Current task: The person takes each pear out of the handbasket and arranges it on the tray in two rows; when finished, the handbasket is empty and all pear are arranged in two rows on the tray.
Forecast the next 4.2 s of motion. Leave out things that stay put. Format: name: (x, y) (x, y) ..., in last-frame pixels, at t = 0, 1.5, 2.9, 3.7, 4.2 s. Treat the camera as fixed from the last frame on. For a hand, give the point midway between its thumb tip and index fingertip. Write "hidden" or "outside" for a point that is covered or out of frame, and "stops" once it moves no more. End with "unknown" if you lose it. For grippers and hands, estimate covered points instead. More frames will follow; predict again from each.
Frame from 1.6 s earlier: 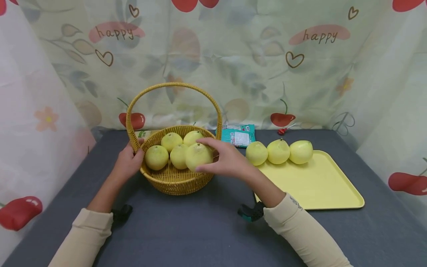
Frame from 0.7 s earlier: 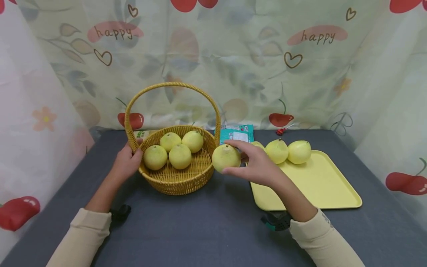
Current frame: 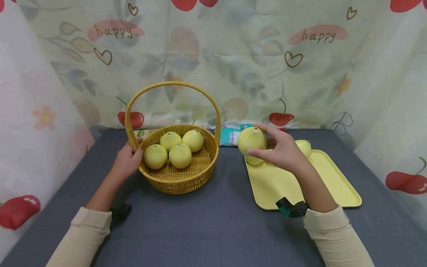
yellow-green pear: (252, 142) (328, 138) (318, 155) (319, 151) (319, 150)
right hand: (250, 139) (326, 131) (308, 146) (301, 145) (305, 142)

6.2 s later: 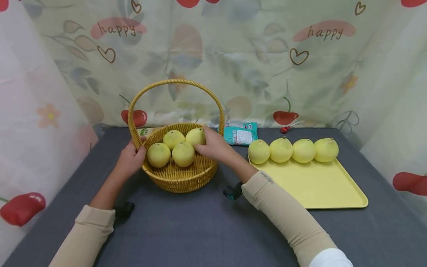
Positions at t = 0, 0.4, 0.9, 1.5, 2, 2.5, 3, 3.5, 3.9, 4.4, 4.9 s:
yellow-green pear: (195, 139) (194, 138) (193, 138) (192, 135) (193, 135) (198, 137) (200, 141) (212, 147) (226, 152) (241, 153) (263, 157)
right hand: (199, 135) (196, 130) (192, 130) (190, 130) (191, 130) (195, 132) (198, 137) (210, 144) (226, 148) (239, 149) (260, 152)

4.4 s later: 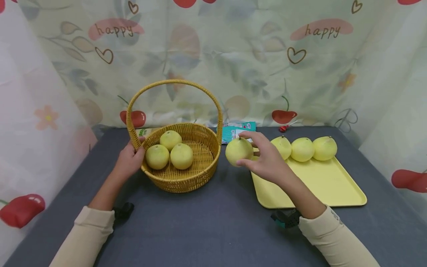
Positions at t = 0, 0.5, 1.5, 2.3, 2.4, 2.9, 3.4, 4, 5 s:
yellow-green pear: (239, 152) (261, 156) (263, 168) stops
right hand: (237, 149) (258, 151) (261, 165) (262, 163) (263, 163) (260, 154) (230, 151) (192, 152) (184, 153)

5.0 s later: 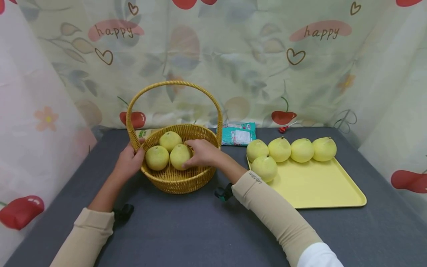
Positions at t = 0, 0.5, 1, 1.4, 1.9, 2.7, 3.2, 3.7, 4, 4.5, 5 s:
yellow-green pear: (181, 156) (181, 157) (181, 158) (183, 158) (187, 157) (202, 156) (217, 158) (239, 154) (258, 146) (279, 142) (292, 153)
right hand: (184, 154) (183, 155) (184, 156) (185, 157) (190, 156) (205, 155) (219, 159) (242, 154) (260, 146) (280, 141) (290, 151)

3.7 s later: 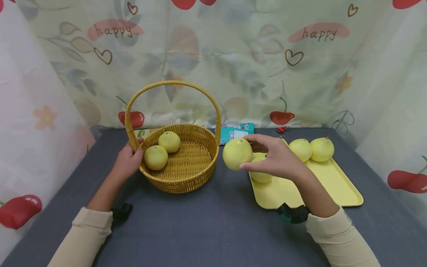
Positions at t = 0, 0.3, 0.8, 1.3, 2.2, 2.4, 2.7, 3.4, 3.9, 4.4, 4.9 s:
yellow-green pear: (238, 154) (257, 146) (277, 142) (289, 153) (287, 168) stops
right hand: (240, 153) (258, 146) (278, 141) (289, 151) (287, 163) (290, 169) (290, 171) (295, 161) (264, 145) (208, 142) (180, 145)

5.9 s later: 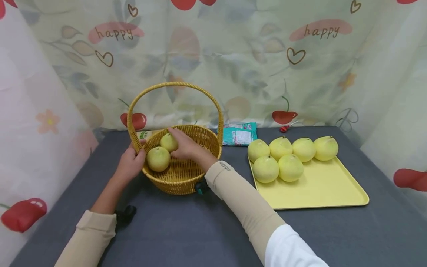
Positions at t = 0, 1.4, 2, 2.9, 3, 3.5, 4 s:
yellow-green pear: (169, 143) (175, 143) (175, 144) (187, 147) (190, 148) (212, 149) (239, 145)
right hand: (171, 140) (176, 140) (175, 142) (187, 146) (190, 147) (212, 147) (240, 143)

